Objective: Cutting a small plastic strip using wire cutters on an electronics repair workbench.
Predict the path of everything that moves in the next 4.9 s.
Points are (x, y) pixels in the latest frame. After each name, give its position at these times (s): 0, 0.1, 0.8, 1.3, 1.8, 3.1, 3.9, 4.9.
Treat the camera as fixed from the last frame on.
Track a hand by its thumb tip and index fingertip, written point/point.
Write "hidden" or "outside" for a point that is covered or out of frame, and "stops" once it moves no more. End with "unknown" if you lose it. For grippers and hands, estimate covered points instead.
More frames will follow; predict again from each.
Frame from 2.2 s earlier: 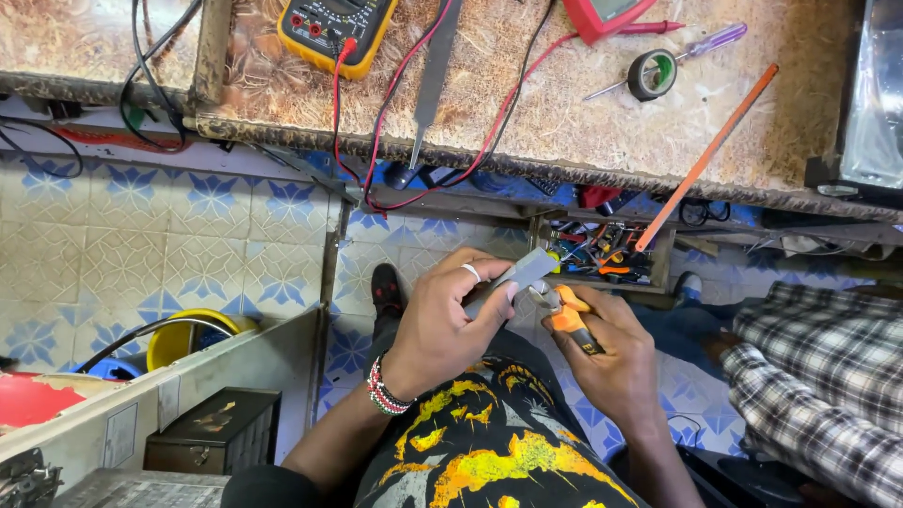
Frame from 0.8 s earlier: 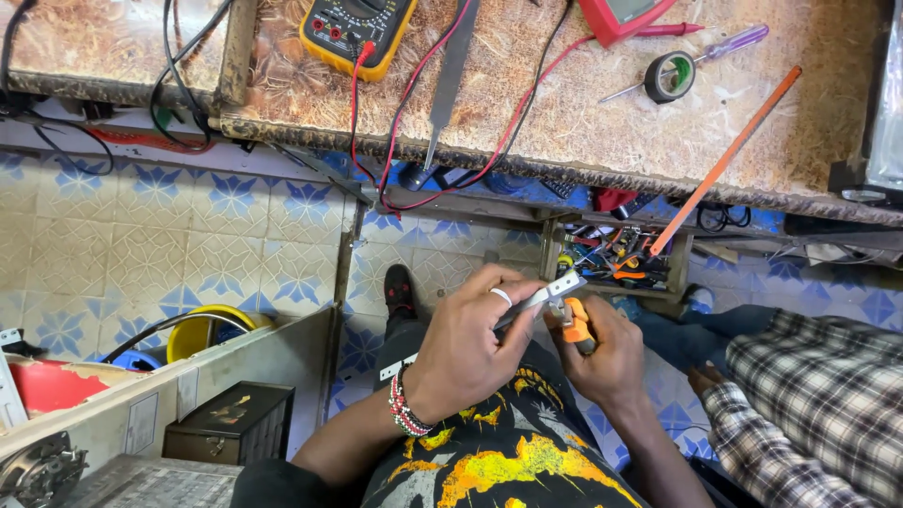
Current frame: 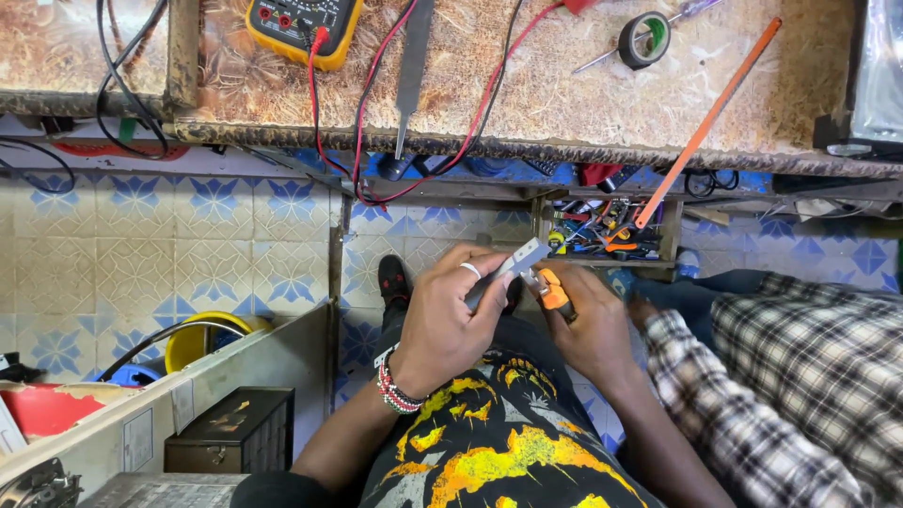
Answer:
gray and white plastic strip: (514, 267) (518, 268) (523, 277) (527, 278) (533, 276) (537, 271) (552, 291) (540, 277)
left hand: (506, 275)/(517, 254) (508, 277)/(519, 257) (513, 287)/(526, 263) (517, 287)/(528, 264) (519, 292)/(533, 268) (519, 290)/(530, 270) (552, 294)/(553, 292) (540, 280)/(533, 276)
right hand: (537, 285)/(539, 271) (537, 287)/(541, 265) (547, 293)/(553, 254) (547, 295)/(553, 259) (542, 305)/(544, 282) (532, 282)/(547, 295) (637, 243)/(640, 246) (638, 212)/(642, 195)

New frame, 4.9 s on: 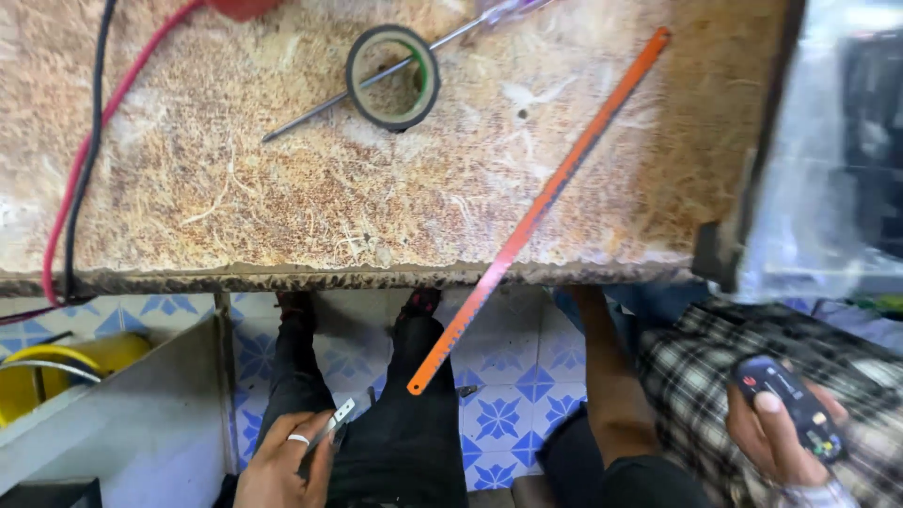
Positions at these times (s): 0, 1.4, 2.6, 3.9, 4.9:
gray and white plastic strip: (339, 418) (279, 453) outside outside outside
green-handled wire cutters: hidden (526, 300) outside outside outside
left hand: (331, 431)/(334, 412) (267, 467)/(269, 447) outside outside outside
right hand: (536, 254)/(540, 234) (526, 321)/(520, 324) outside outside outside

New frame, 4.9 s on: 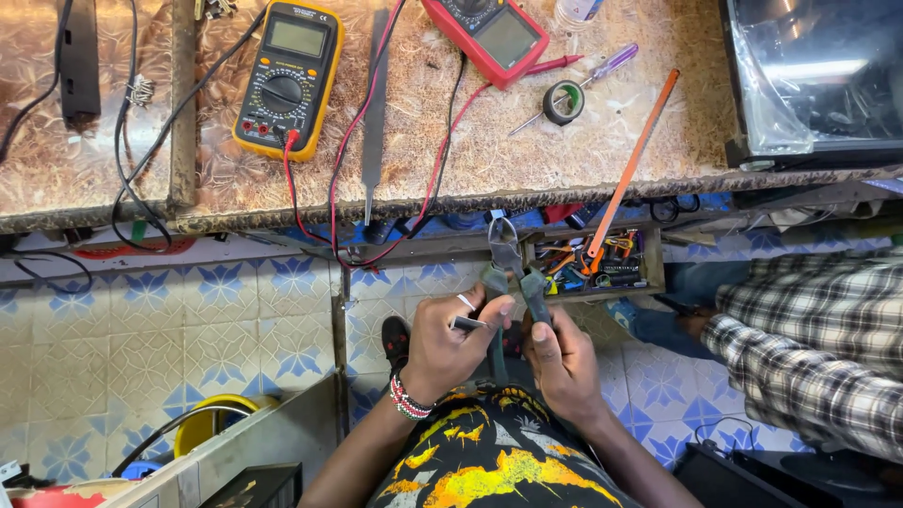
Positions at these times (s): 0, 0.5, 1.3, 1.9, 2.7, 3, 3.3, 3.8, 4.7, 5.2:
gray and white plastic strip: (467, 323) (469, 325) (424, 306) (460, 278) (470, 283) (473, 285) (472, 294) (481, 296) (490, 291) (501, 307)
green-handled wire cutters: (514, 282) (508, 284) (530, 308) (519, 333) (518, 333) (522, 336) (521, 337) (529, 338) (537, 332) (553, 346)
left hand: (509, 306)/(501, 326) (506, 310)/(499, 328) (433, 278)/(444, 290) (447, 290)/(466, 269) (456, 293)/(475, 285) (457, 296)/(478, 289) (492, 329)/(471, 315) (501, 320)/(474, 318) (477, 302)/(481, 325) (485, 323)/(494, 335)
right hand: (537, 331)/(525, 336) (527, 320)/(509, 329) (522, 333)/(519, 337) (506, 356)/(515, 347) (504, 350)/(522, 355) (508, 351)/(527, 355) (521, 356)/(538, 352) (534, 364)/(532, 335) (536, 344)/(529, 288) (545, 353)/(542, 334)

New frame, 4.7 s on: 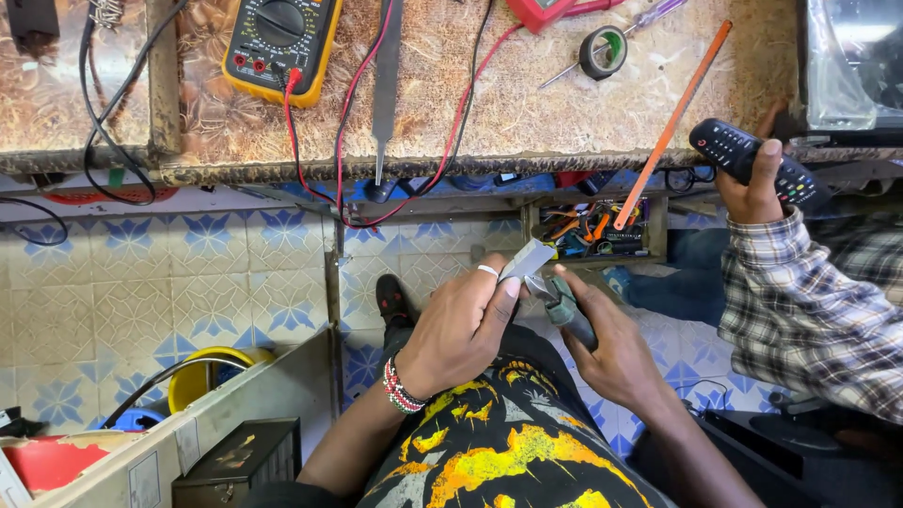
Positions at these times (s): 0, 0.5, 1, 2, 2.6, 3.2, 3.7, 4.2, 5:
gray and white plastic strip: (525, 264) (536, 282) (537, 276) (452, 255) (478, 252) (494, 261) (495, 262) (505, 267) (500, 269)
green-handled wire cutters: (563, 306) (573, 319) (566, 297) (604, 108) (535, 295) (543, 293) (544, 293) (549, 295) (551, 300)
left hand: (512, 277)/(511, 300) (519, 300)/(524, 311) (519, 298)/(520, 308) (445, 275)/(470, 293) (470, 270)/(488, 286) (479, 278)/(491, 289) (480, 283)/(491, 289) (488, 287)/(497, 295) (482, 289)/(497, 294)
right hand: (560, 319)/(557, 259) (564, 326)/(562, 306) (562, 307)/(567, 300) (540, 124)/(534, 113) (535, 304)/(557, 302) (529, 306)/(548, 311) (531, 313)/(547, 307) (534, 313)/(556, 309) (536, 316)/(559, 315)

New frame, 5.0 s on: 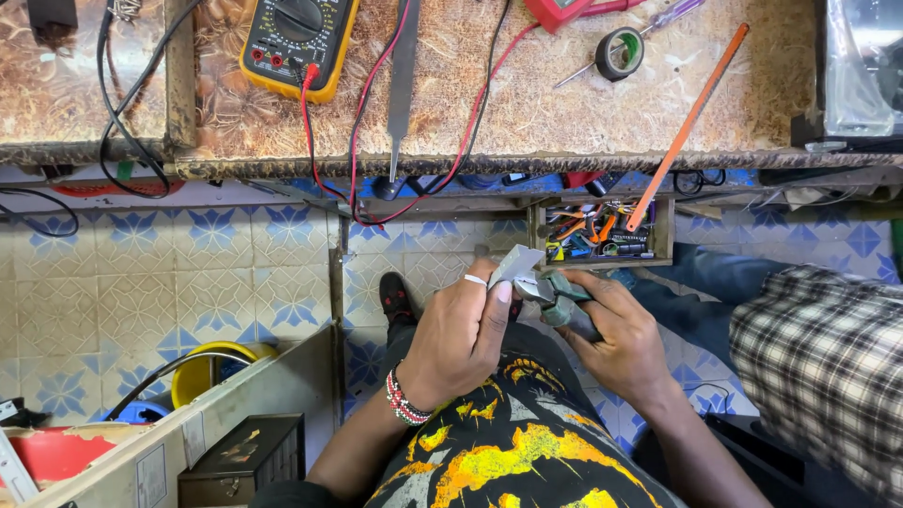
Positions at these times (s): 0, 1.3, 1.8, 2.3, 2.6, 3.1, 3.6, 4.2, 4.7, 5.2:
gray and white plastic strip: (514, 268) (501, 287) (500, 287) (480, 285) (504, 281) (519, 267) (519, 270) (528, 282) (539, 285) (514, 268)
green-handled wire cutters: (562, 301) (550, 312) (565, 317) (549, 308) (543, 315) (556, 305) (559, 304) (561, 313) (564, 308) (554, 298)
left hand: (496, 288)/(510, 293) (528, 302)/(530, 286) (526, 306)/(513, 303) (509, 303)/(486, 331) (524, 306)/(466, 331) (503, 285)/(517, 309) (505, 286)/(522, 305) (517, 304)/(521, 311) (528, 310)/(524, 313) (503, 288)/(520, 297)
right hand: (546, 316)/(570, 316) (552, 326)/(564, 291) outside (603, 406)/(596, 287) (546, 334)/(549, 285) (557, 314)/(552, 275) (559, 309)/(552, 268) (559, 331)/(552, 293) (550, 312)/(553, 309) (551, 308)/(545, 278)

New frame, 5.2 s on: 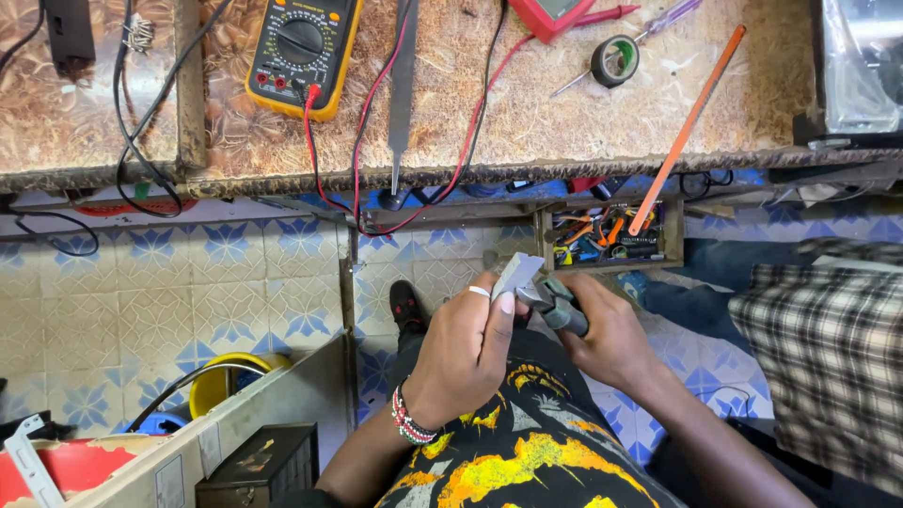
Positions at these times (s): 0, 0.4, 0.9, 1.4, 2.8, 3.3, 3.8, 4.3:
gray and white plastic strip: (515, 278) (519, 277) (534, 289) (521, 279) (492, 261) (509, 275) (524, 286) (498, 279)
green-handled wire cutters: (559, 306) (566, 307) (574, 315) (568, 302) (568, 320) (577, 320) (584, 322) (598, 309)
left hand: (504, 298)/(522, 306) (507, 294)/(529, 316) (525, 314)/(528, 319) (518, 303)/(526, 309) (491, 280)/(482, 306) (498, 297)/(509, 308) (511, 304)/(512, 324) (482, 303)/(504, 316)
right hand: (556, 315)/(549, 286) (566, 317)/(554, 271) (571, 325)/(567, 311) (566, 309)/(556, 284) (558, 358)/(576, 321) (564, 351)/(568, 320) (574, 343)/(593, 333) (586, 331)/(591, 298)

